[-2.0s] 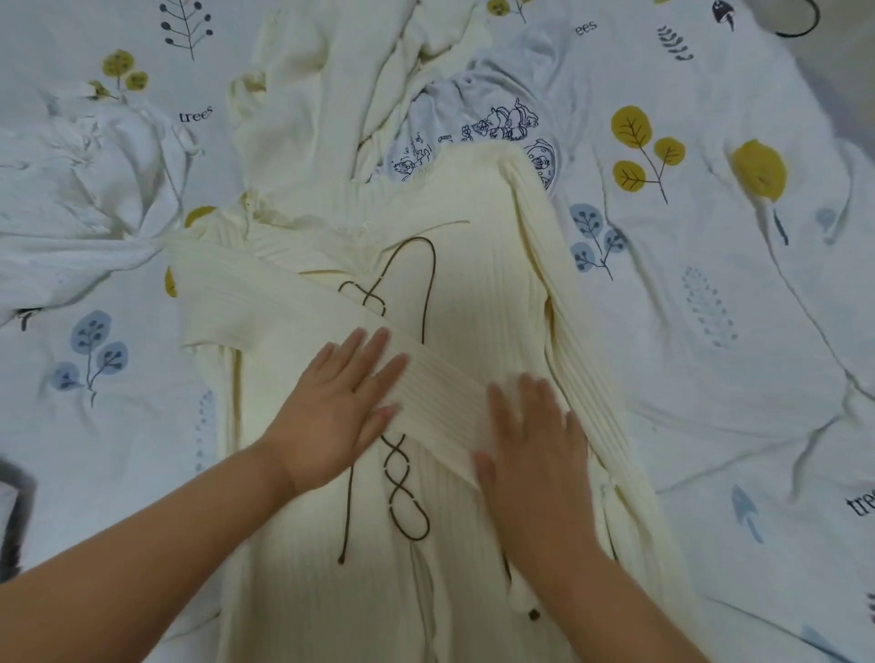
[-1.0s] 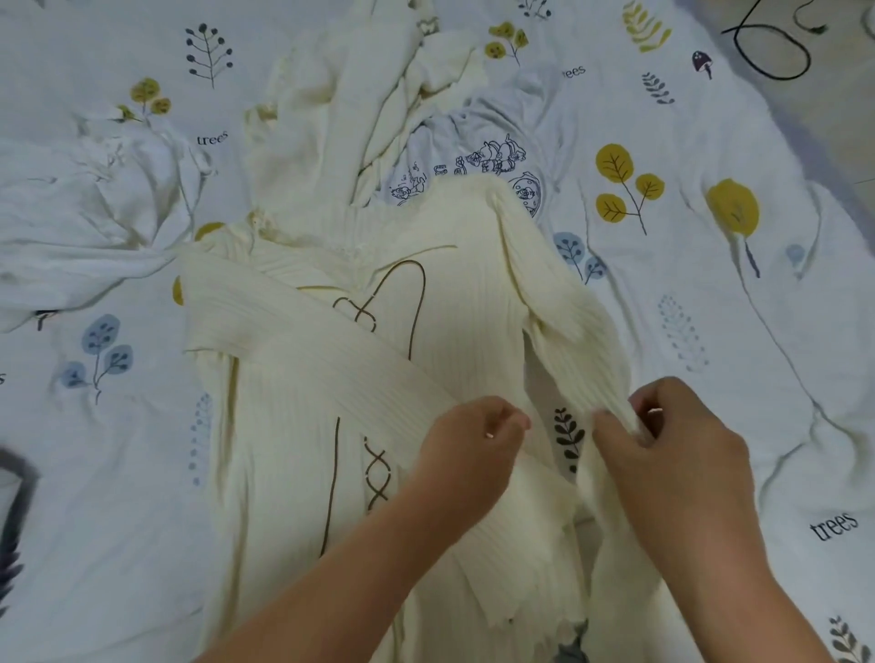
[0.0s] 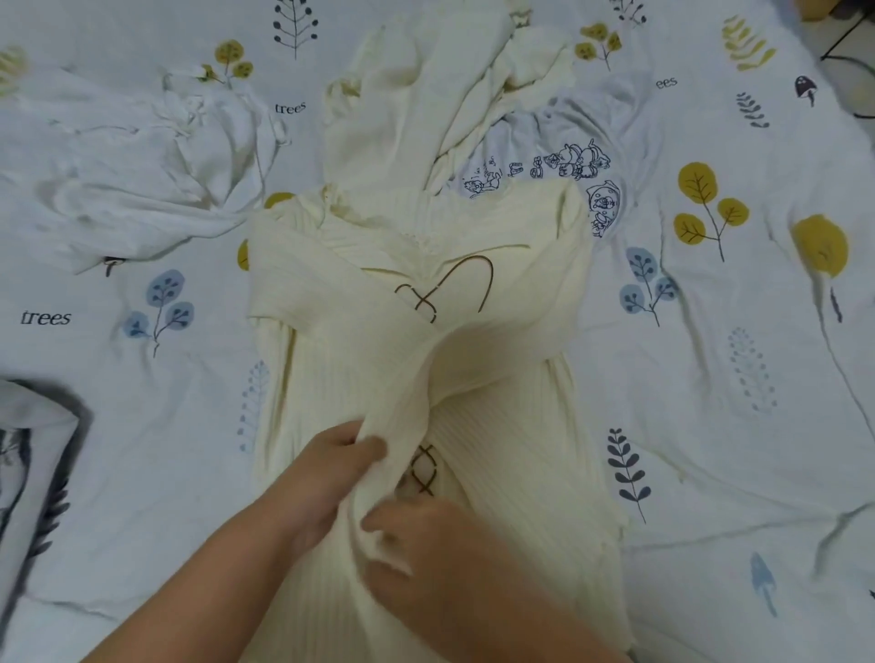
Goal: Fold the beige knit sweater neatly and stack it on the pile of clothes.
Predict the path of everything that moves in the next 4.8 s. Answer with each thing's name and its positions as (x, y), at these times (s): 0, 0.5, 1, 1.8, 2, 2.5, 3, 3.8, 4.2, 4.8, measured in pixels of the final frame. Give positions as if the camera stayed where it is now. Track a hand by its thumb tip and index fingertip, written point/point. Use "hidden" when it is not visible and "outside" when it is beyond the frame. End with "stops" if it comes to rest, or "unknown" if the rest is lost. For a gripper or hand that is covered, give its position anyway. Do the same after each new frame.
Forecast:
beige ribbed sweater with brown laces: (427, 403) (425, 398) (422, 391) (420, 406) (422, 416) (429, 427) (423, 435) (433, 318) (431, 295) (427, 301)
left hand: (390, 450)/(409, 448) (339, 473)/(339, 493) (295, 459)/(287, 436) (339, 525)/(338, 468) (316, 548)/(316, 493) outside/(286, 578) (247, 599)/(279, 585) (258, 287)/(265, 269) (294, 235)/(252, 211) (259, 285)/(268, 290)
right hand: (355, 545)/(351, 514) (541, 267)/(530, 254) (511, 324)/(509, 295) (402, 438)/(409, 363) (408, 462)/(409, 392) outside/(565, 550) (583, 576)/(568, 573) (584, 344)/(578, 305) (564, 231)/(596, 200) (560, 299)/(569, 297)

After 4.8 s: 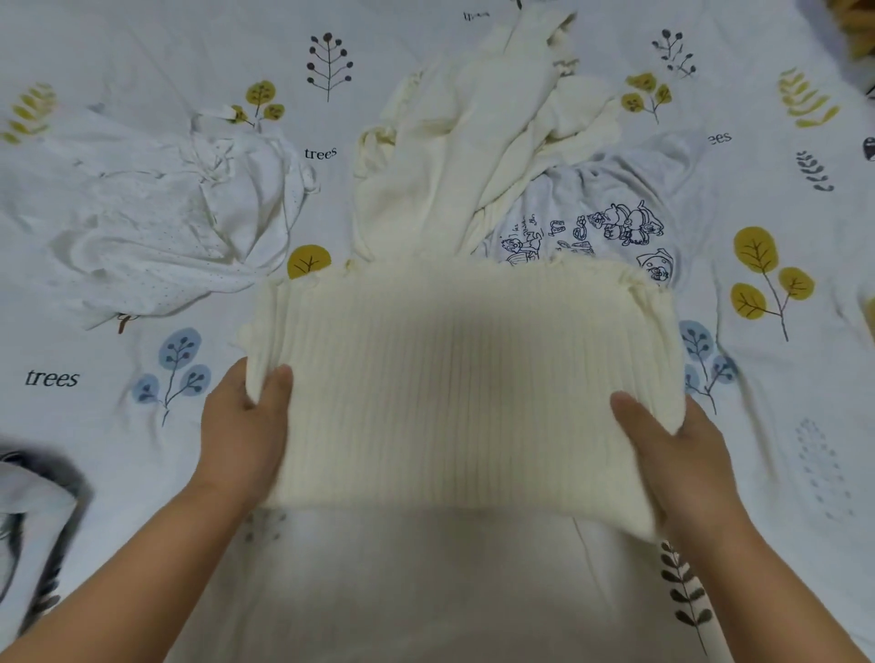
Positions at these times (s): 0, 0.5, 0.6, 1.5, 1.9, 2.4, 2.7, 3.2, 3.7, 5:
beige ribbed sweater with brown laces: (465, 390) (443, 519) (445, 517) (447, 507) (445, 513) (441, 525) (317, 574) (309, 546) (318, 522) outside
left hand: (280, 363)/(289, 369) (258, 439)/(260, 456) (248, 421)/(255, 460) (444, 586)/(426, 510) (430, 596)/(411, 534) (417, 580)/(412, 506) (289, 469)/(348, 456) (280, 497)/(285, 454) (309, 572)/(299, 502) outside/(55, 624)
right hand: (615, 395)/(625, 392) (625, 472)/(626, 496) (658, 457)/(664, 507) (472, 577)/(494, 511) (594, 572)/(637, 520) (575, 558)/(612, 537) (351, 630)/(382, 529) (373, 558)/(364, 492) (319, 626)/(359, 544) outside/(240, 662)

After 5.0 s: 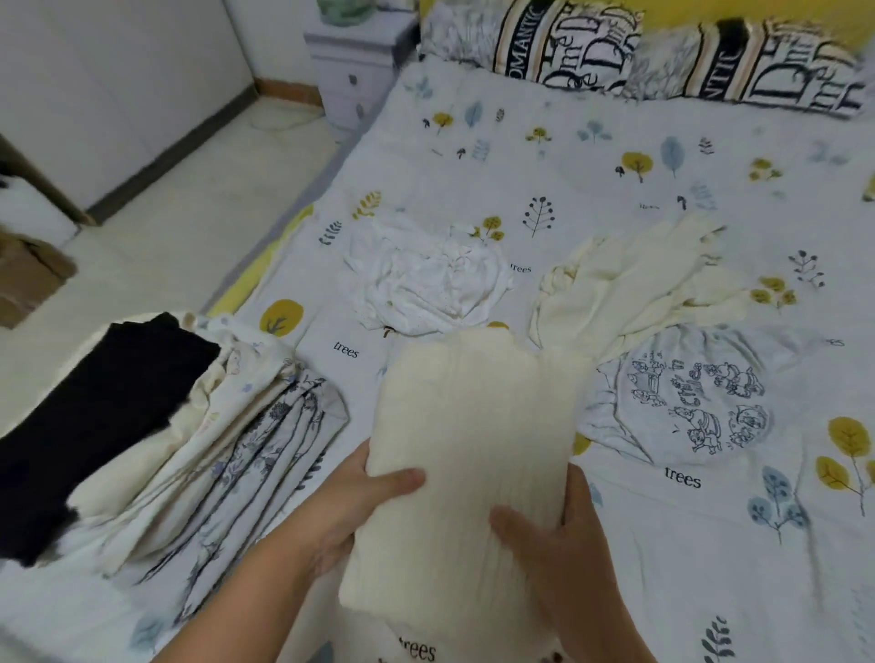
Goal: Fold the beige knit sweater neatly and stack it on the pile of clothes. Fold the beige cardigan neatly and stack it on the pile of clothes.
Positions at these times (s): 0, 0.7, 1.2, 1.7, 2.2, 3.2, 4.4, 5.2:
beige ribbed sweater with brown laces: (468, 485) outside (38, 409) (3, 410) (84, 427) outside hidden hidden
beige collared button cardigan: (636, 287) (636, 287) (636, 287) (636, 287) (636, 287) (636, 287) (636, 287) (620, 301)
left hand: (428, 484)/(418, 448) outside/(52, 348) (9, 362)/(36, 378) outside (61, 425)/(94, 389) (68, 389)/(117, 352) (613, 377)/(603, 370) (553, 319)/(550, 315)
right hand: (492, 521)/(519, 474) (81, 424)/(125, 366) (22, 417)/(137, 392) (19, 434)/(145, 388) (34, 504)/(126, 441) (124, 449)/(162, 417) (742, 427)/(722, 420) (576, 368)/(575, 348)

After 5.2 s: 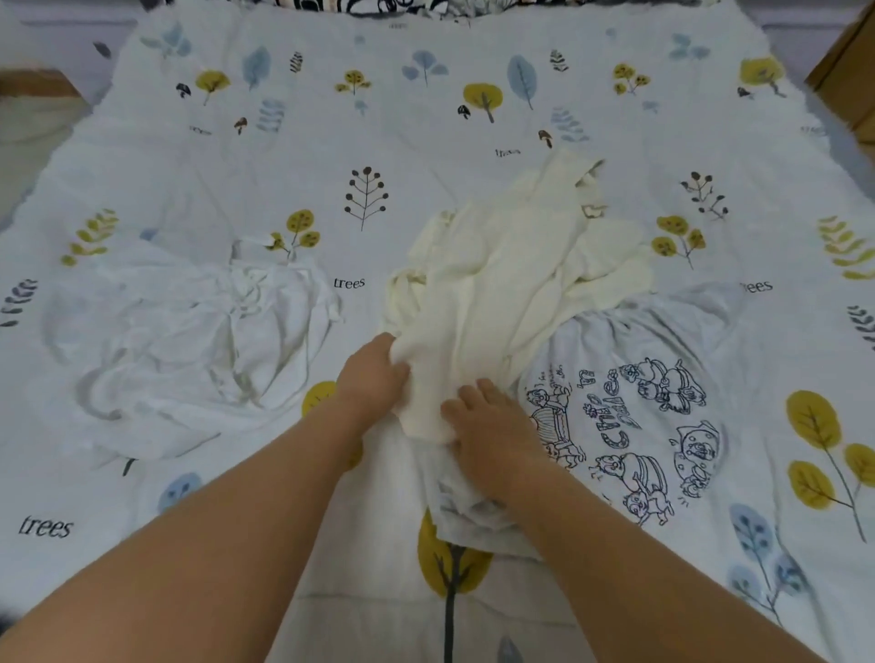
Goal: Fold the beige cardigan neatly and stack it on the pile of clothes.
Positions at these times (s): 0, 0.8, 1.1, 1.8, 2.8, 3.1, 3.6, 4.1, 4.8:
beige collared button cardigan: (499, 294) (485, 331) (583, 480) hidden hidden hidden hidden hidden hidden

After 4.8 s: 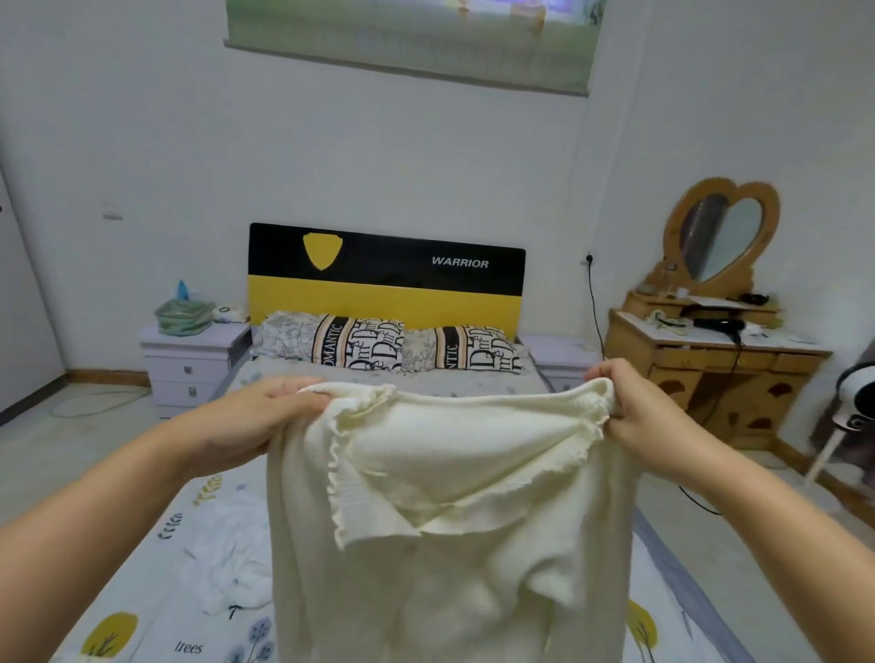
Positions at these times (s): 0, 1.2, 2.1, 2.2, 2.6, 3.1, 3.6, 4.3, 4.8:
beige collared button cardigan: (451, 554) (443, 552) outside outside outside outside outside outside outside
left hand: (343, 404)/(358, 417) (273, 324)/(253, 349) (331, 577)/(322, 591) (336, 572)/(328, 588) (348, 557)/(337, 561) (306, 598)/(297, 593) outside/(346, 660) outside outside
right hand: (580, 411)/(576, 381) (638, 348)/(622, 358) (482, 597)/(481, 600) (473, 591)/(474, 596) (453, 560)/(459, 555) (496, 581)/(499, 573) outside outside outside

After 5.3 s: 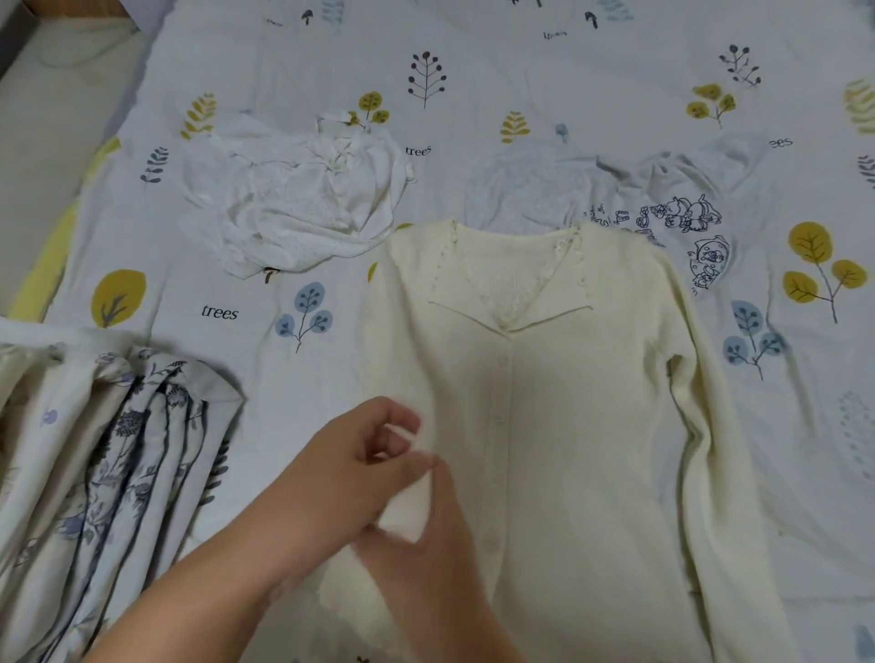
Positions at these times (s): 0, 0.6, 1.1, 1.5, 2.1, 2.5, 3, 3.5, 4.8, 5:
beige collared button cardigan: (513, 437) (512, 433) (507, 431) (509, 432) (516, 450) (573, 470) (508, 452) (507, 450) (505, 444) (504, 443)
left hand: (421, 455)/(428, 441) (392, 312)/(369, 307) (392, 317)/(372, 287) (540, 480)/(530, 439) (587, 488)/(586, 443) (692, 433)/(695, 503) (468, 491)/(453, 515) (388, 523)/(385, 529) (390, 500)/(429, 446) (378, 588)/(418, 510)
right hand: (344, 530)/(376, 447) (513, 483)/(589, 469) (627, 517)/(630, 507) (570, 541)/(586, 475) (762, 545)/(765, 555) (669, 466)/(674, 458) (528, 574)/(518, 546) (512, 458)/(503, 440) (600, 463)/(561, 406) (716, 607)/(623, 498)

